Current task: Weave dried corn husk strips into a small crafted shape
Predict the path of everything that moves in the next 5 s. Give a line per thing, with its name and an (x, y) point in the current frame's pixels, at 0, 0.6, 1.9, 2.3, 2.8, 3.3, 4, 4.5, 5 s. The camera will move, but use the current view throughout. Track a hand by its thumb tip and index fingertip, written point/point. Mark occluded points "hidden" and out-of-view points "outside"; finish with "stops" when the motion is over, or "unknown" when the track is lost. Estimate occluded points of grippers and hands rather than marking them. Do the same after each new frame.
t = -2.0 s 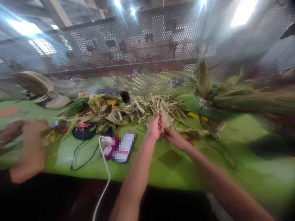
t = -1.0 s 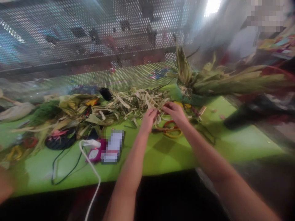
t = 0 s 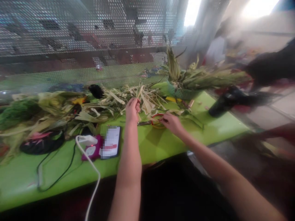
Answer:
bundle of dried corn husk strips: (137, 103) (143, 102) (161, 106) (153, 106) (144, 106) (140, 105) (138, 105) (140, 108) (137, 107)
scissors with red and yellow handles: (154, 122) (154, 122) (154, 122) (154, 122) (154, 122) (154, 122) (154, 122) (154, 123) (176, 127)
left hand: (138, 98)/(139, 103) (144, 99)/(144, 103) (160, 102)/(162, 106) (152, 99)/(153, 104) (142, 96)/(143, 101) (137, 95)/(139, 100) (136, 96)/(138, 101) (137, 97)/(139, 101) (133, 97)/(135, 100)
right hand: (161, 121)/(160, 122) (195, 115)/(195, 115) (168, 107)/(165, 103) (173, 108)/(173, 107) (197, 101)/(198, 100) unknown

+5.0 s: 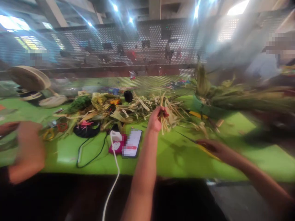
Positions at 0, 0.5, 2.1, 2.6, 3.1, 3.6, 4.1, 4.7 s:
bundle of dried corn husk strips: (163, 116) (162, 115) (161, 114) (171, 116) (169, 115) (178, 120) (179, 121) (176, 121)
scissors with red and yellow handles: (201, 145) (205, 141) (187, 141) (191, 141) stops
left hand: (161, 107)/(162, 110) (162, 106)/(162, 110) (160, 106)/(161, 110) (172, 111)/(172, 115) (169, 111)/(168, 115) (181, 116)/(180, 120) (179, 124)/(180, 127) (178, 115)/(177, 119)
right hand: (207, 153)/(199, 144) (206, 142)/(192, 138) (191, 143)/(187, 140) (176, 121)/(174, 115) (187, 115)/(187, 116) (186, 117)/(185, 117) (187, 118)/(185, 119) (181, 121)/(181, 122)

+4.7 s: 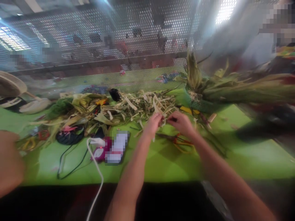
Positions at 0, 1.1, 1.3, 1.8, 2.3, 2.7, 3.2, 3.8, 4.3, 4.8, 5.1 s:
bundle of dried corn husk strips: (162, 121) (155, 113) (154, 111) (144, 108) (150, 103) (164, 115) (166, 116) (166, 116) (166, 118) (167, 116) (168, 116)
left hand: (164, 114)/(163, 119) (157, 111)/(158, 112) (154, 110)/(155, 111) (142, 107)/(144, 109) (147, 102)/(151, 104) (164, 112)/(165, 114) (165, 116)/(167, 116) (166, 115)/(166, 118) (165, 118)/(167, 120) (167, 115)/(169, 117) (168, 115)/(169, 117)
right hand: (168, 121)/(168, 122) (184, 108)/(182, 108) (179, 116)/(179, 112) (180, 113)/(180, 110) (184, 110)/(181, 106) (167, 120)/(166, 114) (169, 119)/(168, 120) (171, 117)/(170, 117) (170, 120)/(167, 122) (171, 118)/(173, 115) (171, 115)/(172, 117)

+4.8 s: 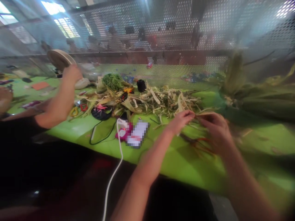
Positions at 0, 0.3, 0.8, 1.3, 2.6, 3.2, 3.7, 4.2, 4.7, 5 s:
bundle of dried corn husk strips: (194, 116) (195, 116) (199, 117) (190, 121) (183, 129) (188, 130) (183, 126) (184, 127) (185, 129) (187, 129)
left hand: (196, 115)/(196, 118) (195, 116)/(195, 117) (198, 118)/(199, 118) (192, 116)/(191, 116) (197, 120)/(195, 119) (201, 125)/(197, 122) (198, 116)/(193, 117) (201, 118)/(195, 118) stops
right hand: (199, 119)/(201, 117) (199, 116)/(199, 118) (200, 116)/(202, 120) (202, 117)/(204, 120) (198, 120)/(200, 123) (200, 116)/(202, 121) (203, 114)/(199, 121) (199, 117)/(198, 116) (198, 117)/(199, 119) (198, 117)/(199, 119)

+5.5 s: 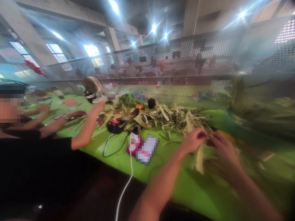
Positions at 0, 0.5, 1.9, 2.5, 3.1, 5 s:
bundle of dried corn husk strips: (201, 149) (201, 137) (202, 134) (197, 137) (201, 140) (202, 149)
left hand: (211, 139)/(207, 138) (206, 134)/(202, 133) stops
right hand: (209, 136)/(210, 137) (212, 136)/(214, 137) (208, 135)/(210, 137) (211, 133)/(211, 130) (209, 134)/(208, 136) (207, 137)/(208, 133)

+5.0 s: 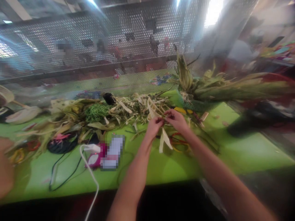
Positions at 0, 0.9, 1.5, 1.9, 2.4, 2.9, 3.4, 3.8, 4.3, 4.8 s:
bundle of dried corn husk strips: (164, 131) (167, 132) (168, 130) (169, 128) (169, 129) (162, 128) (161, 127) (161, 125) (164, 125) (161, 125)
right hand: (165, 119)/(165, 115) (166, 119)/(163, 118) (168, 119)/(166, 119) (166, 121)/(164, 121) (165, 121)/(164, 120) (164, 119)/(165, 120) (166, 120)/(165, 119) (169, 120)/(169, 119) (169, 116)/(170, 115) (168, 118)/(169, 116)

